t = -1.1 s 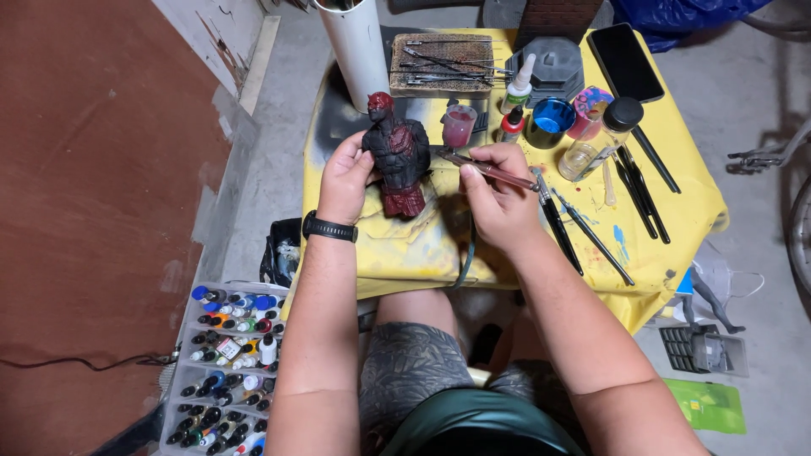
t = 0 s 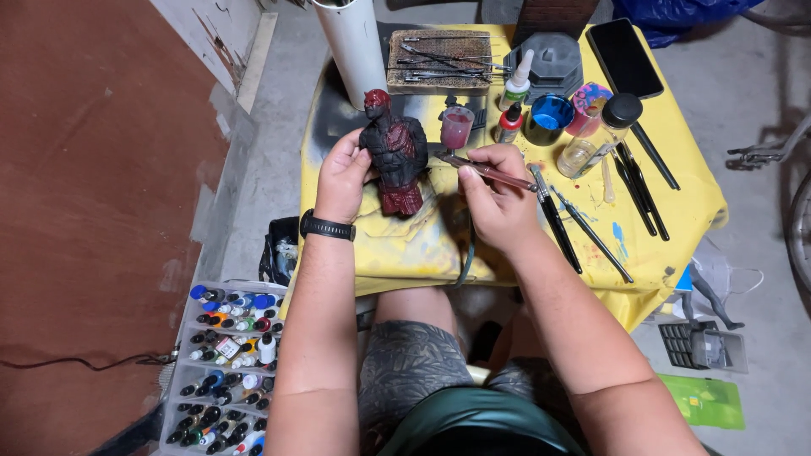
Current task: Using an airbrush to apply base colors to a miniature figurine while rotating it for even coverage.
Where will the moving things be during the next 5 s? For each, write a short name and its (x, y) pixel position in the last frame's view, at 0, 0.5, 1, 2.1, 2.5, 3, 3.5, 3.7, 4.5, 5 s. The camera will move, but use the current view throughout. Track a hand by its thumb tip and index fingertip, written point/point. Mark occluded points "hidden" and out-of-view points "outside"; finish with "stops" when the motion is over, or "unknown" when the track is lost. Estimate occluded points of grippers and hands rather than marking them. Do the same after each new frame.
red airbrush with paint cup: (475, 165) (472, 164) (466, 172) (464, 153) (461, 152) (457, 153) (443, 161) (438, 163) (428, 164) (435, 163)
left hand: (370, 148)/(374, 125) (369, 148)/(372, 126) (370, 150)/(372, 127) (387, 157)/(366, 140) (387, 158)/(367, 143) (389, 159)/(367, 143) (391, 161)/(367, 146) (393, 161)/(367, 146) stops
right hand: (467, 168)/(473, 156) (466, 166)/(473, 153) (462, 173)/(467, 159) (457, 152)/(462, 136) (453, 151)/(460, 137) (448, 153)/(455, 140) (429, 160)/(436, 149) (427, 158)/(434, 146) stops

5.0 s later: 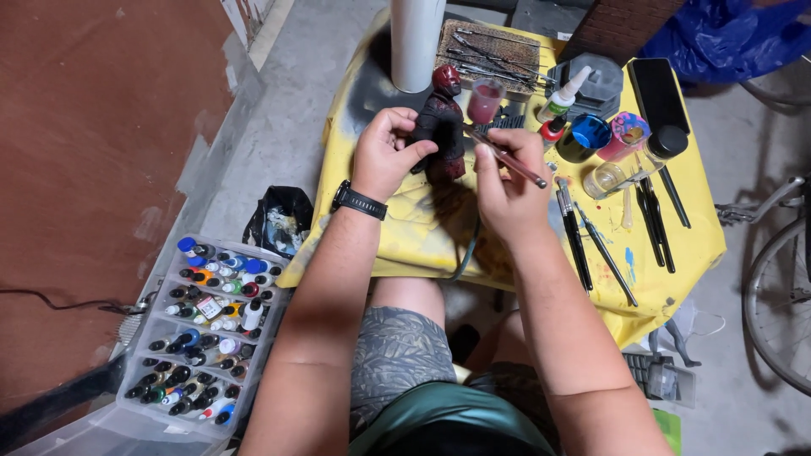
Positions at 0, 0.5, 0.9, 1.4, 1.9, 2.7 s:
red and black bust figurine: (441, 125) (439, 126) (416, 127) (405, 122) stops
red airbrush with paint cup: (495, 151) (516, 163) (512, 170) (493, 153) (477, 158) (474, 152)
left hand: (436, 144)/(413, 130) (432, 147)/(408, 129) (416, 153)/(393, 145) (403, 147)/(380, 134) stops
right hand: (484, 148)/(494, 135) (504, 156)/(516, 135) (505, 168)/(511, 146) (481, 149)/(486, 128) (464, 153)/(471, 141) (461, 147)/(470, 134)

